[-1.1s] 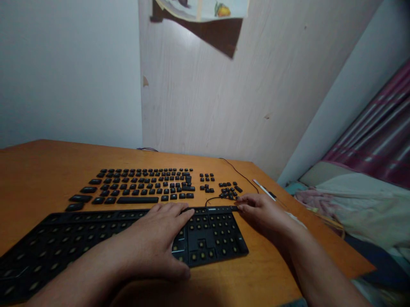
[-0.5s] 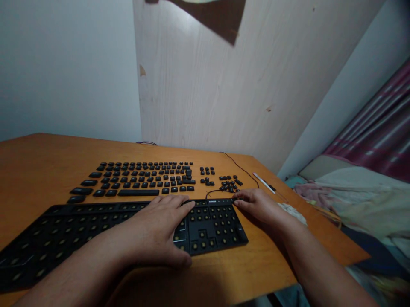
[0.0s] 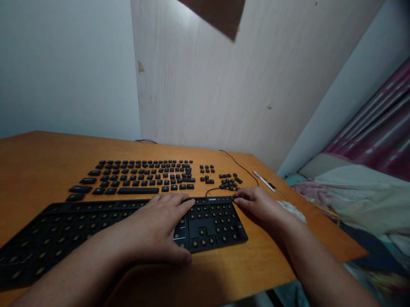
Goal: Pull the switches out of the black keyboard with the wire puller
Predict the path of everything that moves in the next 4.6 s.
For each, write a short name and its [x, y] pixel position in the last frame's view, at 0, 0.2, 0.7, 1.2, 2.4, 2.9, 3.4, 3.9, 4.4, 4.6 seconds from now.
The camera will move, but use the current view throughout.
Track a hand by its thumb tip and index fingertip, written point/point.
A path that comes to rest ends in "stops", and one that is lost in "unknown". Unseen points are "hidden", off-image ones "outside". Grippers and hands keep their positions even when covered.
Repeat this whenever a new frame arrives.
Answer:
wide black keycap: [234, 198] [235, 198] [236, 193] [227, 234] [226, 241] [225, 241] stops
left hand: [186, 256]/[196, 202] [186, 258]/[195, 201] [186, 258]/[195, 202] [186, 259]/[195, 203] [187, 268]/[197, 207] stops
right hand: [238, 201]/[234, 202] [238, 201]/[236, 202] [239, 198]/[238, 200] [237, 238]/[231, 233] [236, 248]/[231, 242] [235, 249]/[234, 251] [236, 249]/[235, 254] [227, 242]/[237, 253] [227, 243]/[237, 252] [228, 242]/[234, 248]

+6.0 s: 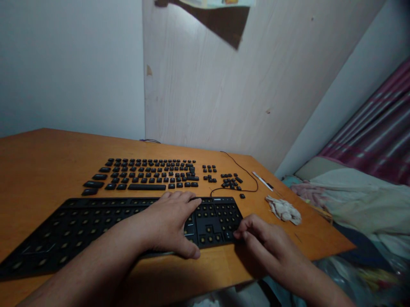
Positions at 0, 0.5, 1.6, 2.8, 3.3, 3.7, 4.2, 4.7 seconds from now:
small black keycap: [242, 196] [243, 196] [240, 231] stops
right hand: [250, 236]/[243, 237] [247, 197]/[244, 192] [246, 239]/[240, 233] [248, 242]/[238, 230] [245, 237]/[237, 233] [243, 233]/[239, 236] [242, 231]/[241, 236] [241, 230]/[245, 232]

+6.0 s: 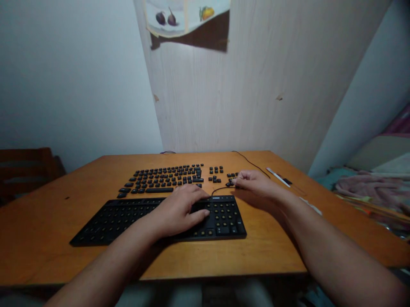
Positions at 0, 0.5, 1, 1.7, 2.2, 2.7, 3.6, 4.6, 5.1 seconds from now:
left hand: [208, 215]/[212, 201] [229, 240]/[226, 200] [231, 246]/[231, 231] [229, 245]/[227, 232] [227, 236]/[225, 226] [226, 233]/[227, 222] [225, 240]/[231, 226] [222, 229]/[229, 205] [180, 149]/[180, 148]

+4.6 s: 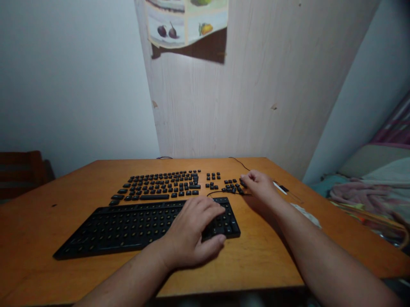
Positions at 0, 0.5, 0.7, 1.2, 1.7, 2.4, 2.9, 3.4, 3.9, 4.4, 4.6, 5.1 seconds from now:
black keyboard cable: [247, 169] [247, 169] [247, 169] [247, 169] [247, 169] [250, 173] [255, 177] [257, 179] [257, 179] [253, 177] [257, 180] [257, 180]
left hand: [219, 239]/[226, 214] [177, 155]/[177, 154] [179, 157]/[180, 160] [196, 190]/[195, 196] [198, 198]/[197, 204] [200, 200]/[198, 206] [199, 204]/[198, 209] [200, 206]/[199, 210] stops
right hand: [243, 177]/[246, 183] [241, 179]/[246, 187] [240, 180]/[246, 188] [246, 180]/[250, 187] [245, 186]/[247, 190] [251, 187]/[254, 192] [253, 193]/[256, 197] [253, 196]/[257, 199] [253, 194]/[257, 198] [252, 190]/[255, 193] [250, 189]/[251, 192] [244, 175]/[244, 177]

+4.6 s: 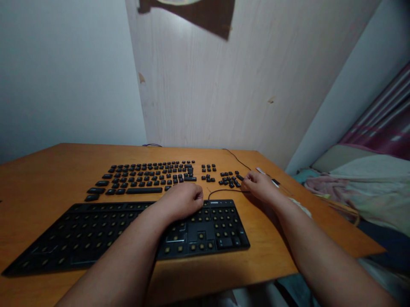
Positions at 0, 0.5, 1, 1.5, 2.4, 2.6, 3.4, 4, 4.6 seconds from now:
small black keycap: [221, 182] [221, 182] [221, 182] [221, 182] [221, 183] [221, 183] [219, 205] [231, 218] [230, 215]
left hand: [202, 201]/[199, 204] [200, 201]/[199, 205] [199, 201]/[198, 206] [199, 201]/[199, 205] [200, 201]/[200, 204] [199, 202]/[200, 205] [201, 202]/[201, 205] [201, 201]/[201, 204] [206, 200]/[209, 202]
right hand: [246, 182]/[247, 185] [243, 169]/[243, 171] [232, 174]/[230, 176] [222, 182]/[225, 183] [223, 185]/[222, 184] [223, 185]/[222, 184] [229, 208]/[225, 211] [243, 231]/[235, 226] [236, 220]/[237, 225]

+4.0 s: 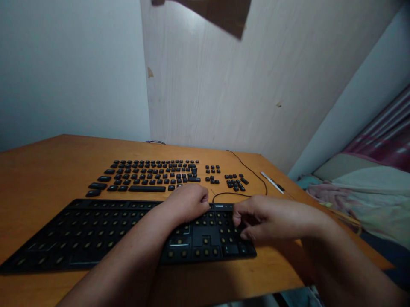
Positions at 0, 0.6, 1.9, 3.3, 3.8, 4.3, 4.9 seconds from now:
small black keycap: [240, 224] [238, 221] [228, 208] [224, 240] [222, 241] stops
left hand: [205, 204]/[205, 206] [211, 203]/[213, 205] [227, 210]/[230, 208] [217, 204]/[219, 199] stops
right hand: [250, 238]/[241, 232] [242, 226]/[243, 231] [232, 208]/[235, 221] [232, 242]/[229, 241] [231, 244]/[230, 243] [235, 239]/[230, 243] [230, 240]/[232, 240]

